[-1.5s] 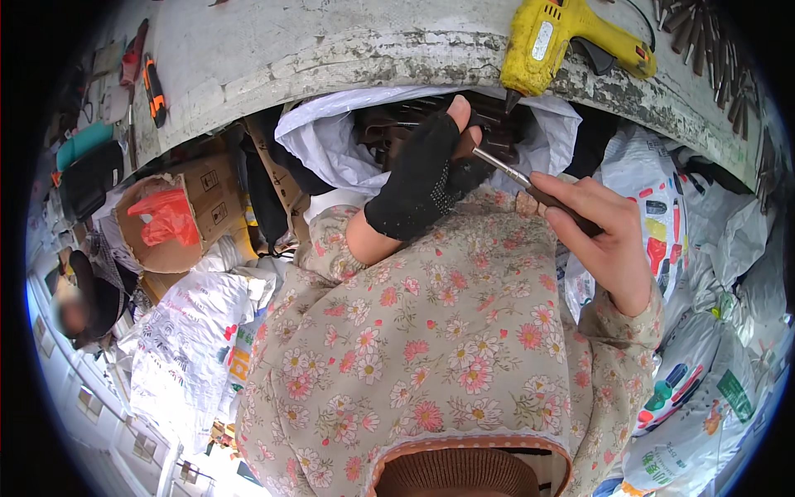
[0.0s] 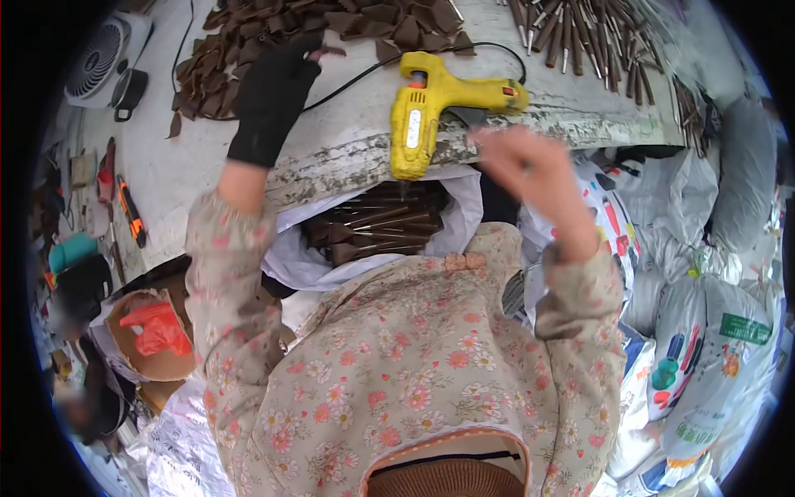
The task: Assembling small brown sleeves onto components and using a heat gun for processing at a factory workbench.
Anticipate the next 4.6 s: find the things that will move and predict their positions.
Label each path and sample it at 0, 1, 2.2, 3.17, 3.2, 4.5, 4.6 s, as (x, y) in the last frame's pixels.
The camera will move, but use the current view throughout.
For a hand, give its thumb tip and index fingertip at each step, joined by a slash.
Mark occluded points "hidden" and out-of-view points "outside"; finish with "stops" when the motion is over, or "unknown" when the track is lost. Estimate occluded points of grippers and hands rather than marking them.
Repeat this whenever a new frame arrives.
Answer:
brown handle with metal ferrule: hidden (591, 100) (451, 242) (430, 261) (429, 262) hidden hidden
small brown sleeve: hidden (407, 216) (383, 225) hidden hidden hidden hidden
small brown sleeve: hidden hidden hidden hidden hidden (334, 175) (360, 194)
left hand: (317, 59)/(319, 40) (401, 221)/(399, 208) (361, 196)/(376, 214) (386, 247)/(381, 232) (382, 252)/(377, 236) (337, 197)/(336, 183) (358, 206)/(354, 188)
right hand: (490, 154)/(480, 136) (571, 103)/(571, 91) (470, 255)/(448, 223) (434, 269)/(409, 246) (431, 271)/(407, 248) (549, 41)/(555, 46) (566, 50)/(572, 48)

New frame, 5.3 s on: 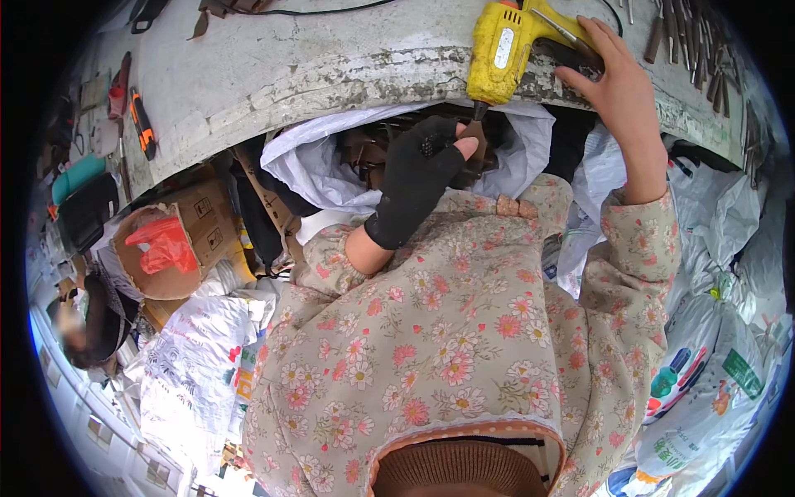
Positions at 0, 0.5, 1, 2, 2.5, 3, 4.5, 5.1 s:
brown handle with metal ferrule: (574, 41) (571, 44) (511, 200) (435, 185) hidden hidden hidden hidden
brown handle with metal ferrule: hidden hidden hidden hidden hidden hidden (570, 50) (497, 201)
small brown sleeve: (473, 138) (470, 143) (438, 163) hidden hidden hidden hidden hidden
small brown sleeve: outside outside outside outside (368, 31) (407, 96) (460, 144) (438, 161)
left hand: (466, 144)/(463, 132) (460, 145)/(459, 132) (426, 116)/(434, 149) (392, 116)/(390, 104) outside (402, 116)/(391, 75) (445, 130)/(453, 132) (423, 114)/(438, 143)
right hand: (565, 64)/(581, 18) (564, 65)/(570, 27) (531, 220)/(512, 187) (455, 199)/(438, 179) (590, 54)/(585, 39) outside (561, 75)/(569, 34) (519, 218)/(496, 187)

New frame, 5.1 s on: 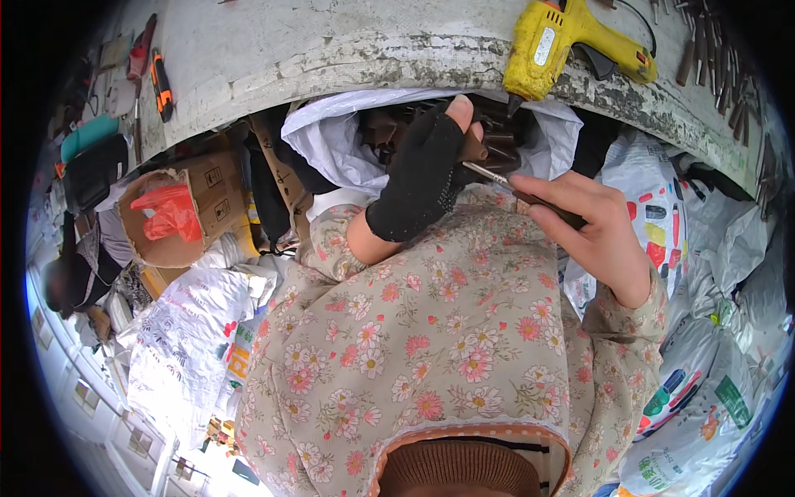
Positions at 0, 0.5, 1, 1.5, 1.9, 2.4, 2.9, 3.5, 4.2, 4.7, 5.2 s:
brown handle with metal ferrule: (524, 195) (539, 189) (533, 201) (479, 179) (453, 157) hidden hidden hidden hidden hidden hidden
brown handle with metal ferrule: (687, 57) (687, 57) (687, 57) (687, 57) (687, 57) (685, 68) (685, 83) (611, 46) (607, 64) (542, 194) (501, 208)
small brown sleeve: (472, 147) (458, 141) (467, 162) hidden hidden hidden hidden hidden hidden hidden hidden
small brown sleeve: hidden hidden hidden hidden hidden hidden (447, 125) (501, 134) (494, 139) (470, 149) hidden
left hand: (459, 99)/(470, 130) (460, 101)/(466, 131) (462, 116)/(470, 124) (435, 152)/(431, 139) outside outside (441, 138)/(437, 107) (498, 140)/(495, 128) (480, 122)/(486, 128) (459, 103)/(476, 132) (450, 164)/(455, 152)
right hand: (544, 215)/(525, 181) (553, 210)/(537, 174) (535, 213)/(515, 180) (480, 190)/(469, 168) (464, 177)/(445, 152) (676, 54)/(682, 48) (677, 56)/(682, 40) (603, 80)/(625, 30) (593, 93)/(602, 50) (555, 216)/(541, 175) (510, 226)/(492, 196)

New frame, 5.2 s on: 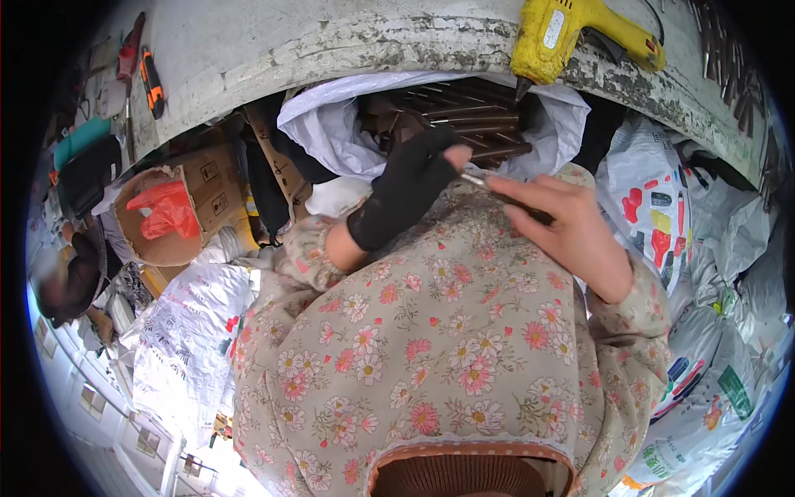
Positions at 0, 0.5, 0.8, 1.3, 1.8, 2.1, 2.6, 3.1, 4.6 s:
left hand: (454, 151)/(459, 138) (419, 165)/(410, 152) (325, 171)/(321, 164) (276, 204)/(275, 203) (269, 168)/(271, 165) (266, 162)/(267, 161) (265, 161)/(264, 160) (261, 157)/(259, 157) outside
right hand: (518, 214)/(499, 184) (473, 143)/(466, 108) (453, 164)/(442, 101) (451, 122)/(452, 71) (490, 83)/(506, 71) (489, 102)/(501, 80) (479, 105)/(493, 82) (489, 99)/(503, 80) (626, 70)/(634, 29)

